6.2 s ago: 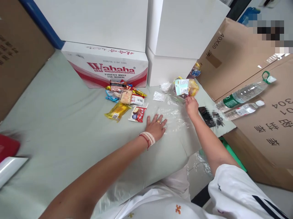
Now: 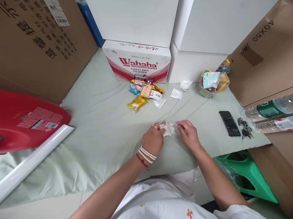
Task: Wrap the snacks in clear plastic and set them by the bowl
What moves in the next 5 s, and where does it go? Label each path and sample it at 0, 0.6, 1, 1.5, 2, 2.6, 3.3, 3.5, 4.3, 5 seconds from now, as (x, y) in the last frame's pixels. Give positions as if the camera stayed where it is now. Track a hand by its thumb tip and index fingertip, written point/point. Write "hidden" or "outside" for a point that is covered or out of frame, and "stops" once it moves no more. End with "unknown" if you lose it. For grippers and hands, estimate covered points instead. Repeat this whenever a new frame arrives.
red and white snack packet: (167, 128) (159, 128) (180, 118) (191, 93) stops
clear plastic wrap sheet: (169, 128) (159, 129) (180, 118) (191, 93) stops
clear plastic wrap sheet: (176, 94) (176, 94) (176, 94) (176, 94) (175, 94) (161, 142) (156, 147) (157, 151) (148, 142) (151, 139)
left hand: (160, 133)/(164, 134) (159, 132)/(157, 128) (165, 144)/(169, 131) (125, 149)/(125, 142) (127, 152)/(127, 148) (159, 148)/(159, 149) (144, 147)/(144, 150) (147, 152)/(150, 153) (140, 145)/(138, 149) (164, 147)/(164, 148)
right hand: (178, 128)/(173, 124) (162, 135)/(158, 129) (182, 119)/(181, 117) (194, 93)/(198, 93) (177, 98)/(176, 98) (164, 144)/(166, 145) (175, 142)/(176, 145) (163, 153)/(162, 147) (173, 143)/(174, 144) (166, 148)/(166, 147)

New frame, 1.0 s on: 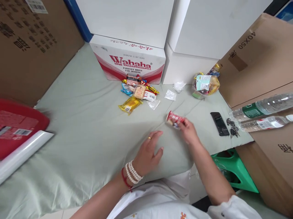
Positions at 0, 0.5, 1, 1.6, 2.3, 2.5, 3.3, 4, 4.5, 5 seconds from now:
red and white snack packet: (174, 120) (185, 94) stops
clear plastic wrap sheet: (174, 120) (185, 94) stops
clear plastic wrap sheet: (170, 95) (170, 95) (170, 96) (157, 146) (151, 151) (152, 156) (143, 146) (145, 143) (151, 137) (144, 132)
left hand: (160, 148)/(164, 133) (117, 155)/(117, 148) (119, 159)/(120, 153) (155, 152)/(155, 153) (139, 153)/(138, 155) (142, 158)/(145, 158) (134, 150)/(132, 155) (159, 151)/(159, 151) (121, 137)/(115, 141) (111, 129)/(101, 130)
right hand: (177, 120)/(176, 119) (188, 95)/(191, 95) (171, 100)/(170, 100) (160, 148)/(161, 149) (170, 145)/(172, 148) (159, 157)/(157, 150) (168, 147)/(170, 147) (162, 152)/(162, 150) (179, 132)/(181, 135) (168, 117)/(171, 114)

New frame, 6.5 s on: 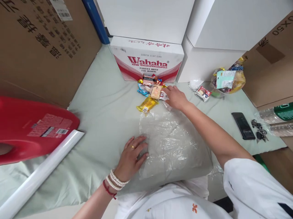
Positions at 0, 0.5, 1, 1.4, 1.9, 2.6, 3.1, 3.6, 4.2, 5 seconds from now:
red and white snack packet: (164, 95) (180, 100) (167, 141) (165, 140) (167, 139) (167, 139) (168, 137) (163, 137) (164, 138) (168, 137)
clear plastic wrap sheet: (172, 141) (172, 141) (172, 141) (172, 141) (171, 143) (167, 132) (171, 134) (166, 137) (165, 138) (175, 139)
cracker in clear wrapper: (156, 92) (161, 97) (170, 102) stops
left hand: (146, 152)/(148, 147) (145, 156)/(151, 142) (148, 160)/(152, 143) (149, 159)/(150, 141) (145, 165)/(150, 160) (124, 143)/(123, 136) (162, 141)/(167, 137) (153, 143)/(160, 138) (144, 136)/(143, 134) (170, 144)/(176, 143)
right hand: (167, 101)/(163, 90) (182, 106)/(181, 98) (172, 148)/(165, 136) (172, 146)/(165, 135) (194, 163)/(188, 162) (183, 122)/(180, 124) (170, 122)/(170, 123) (168, 148)/(162, 146) (170, 156)/(161, 153) (172, 157)/(163, 154)

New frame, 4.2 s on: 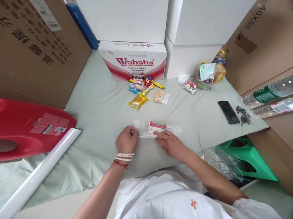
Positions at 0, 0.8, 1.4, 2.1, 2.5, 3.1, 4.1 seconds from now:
red and white snack packet: (156, 129) (158, 127) (159, 128) (171, 122) (191, 94) (189, 95) (189, 95)
clear plastic wrap sheet: (157, 129) (165, 128) (164, 129) (171, 122) (191, 94) (189, 95) (189, 95)
clear plastic wrap sheet: (183, 79) (183, 79) (183, 79) (183, 79) (183, 79) (180, 77) (153, 124)
left hand: (137, 129)/(136, 127) (160, 133)/(166, 132) (159, 130)/(152, 120) (164, 139)/(165, 126) (130, 158)/(133, 154) (127, 162)/(130, 159) (149, 123)/(151, 125)
right hand: (162, 144)/(154, 142) (163, 144)/(155, 142) (172, 129)/(172, 130) (178, 120)/(175, 118) (196, 95)/(196, 95) (179, 79)/(179, 81) (158, 119)/(157, 119)

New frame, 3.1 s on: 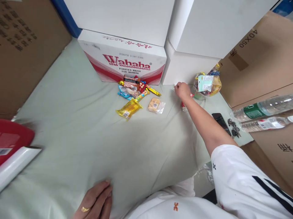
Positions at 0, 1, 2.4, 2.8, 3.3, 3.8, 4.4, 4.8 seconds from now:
clear plastic wrap sheet: (177, 85) (144, 144) (142, 138) (140, 145) (138, 144) (150, 138) (154, 148) (153, 137)
left hand: (108, 195)/(114, 189) (142, 143)/(143, 142) (132, 141)/(132, 140) (126, 138)/(128, 134) (137, 142)/(134, 141) (137, 141)/(134, 139) (139, 143)/(136, 141) (138, 141)/(136, 139)
right hand: (176, 87)/(175, 89) (152, 136)/(151, 134) (150, 135)/(150, 133) (152, 140)/(149, 139) (160, 146)/(157, 144) (165, 139)/(167, 136) (191, 126)/(192, 122) (138, 155)/(138, 152)

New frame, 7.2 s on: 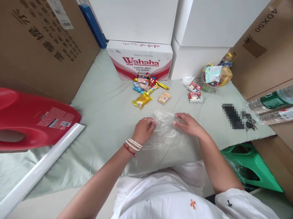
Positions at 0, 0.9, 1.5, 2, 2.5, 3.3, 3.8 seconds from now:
yellow snack cake packet: (142, 100) (142, 100) (140, 96) (159, 127) (163, 126) stops
clear plastic wrap sheet: (165, 129) (166, 133) (163, 135) (163, 135) (162, 131) (159, 121) (157, 123)
left hand: (157, 123)/(155, 127) (147, 133)/(148, 123) (149, 136)/(148, 123) (148, 136)/(147, 123) (140, 155)/(143, 154) (140, 121)/(144, 117) (159, 129)/(163, 126)
right hand: (172, 124)/(172, 118) (181, 110)/(183, 113) (147, 97)/(141, 92) (166, 130)/(160, 123) (185, 152)/(180, 148) (165, 111)/(162, 107) (165, 118)/(164, 119)

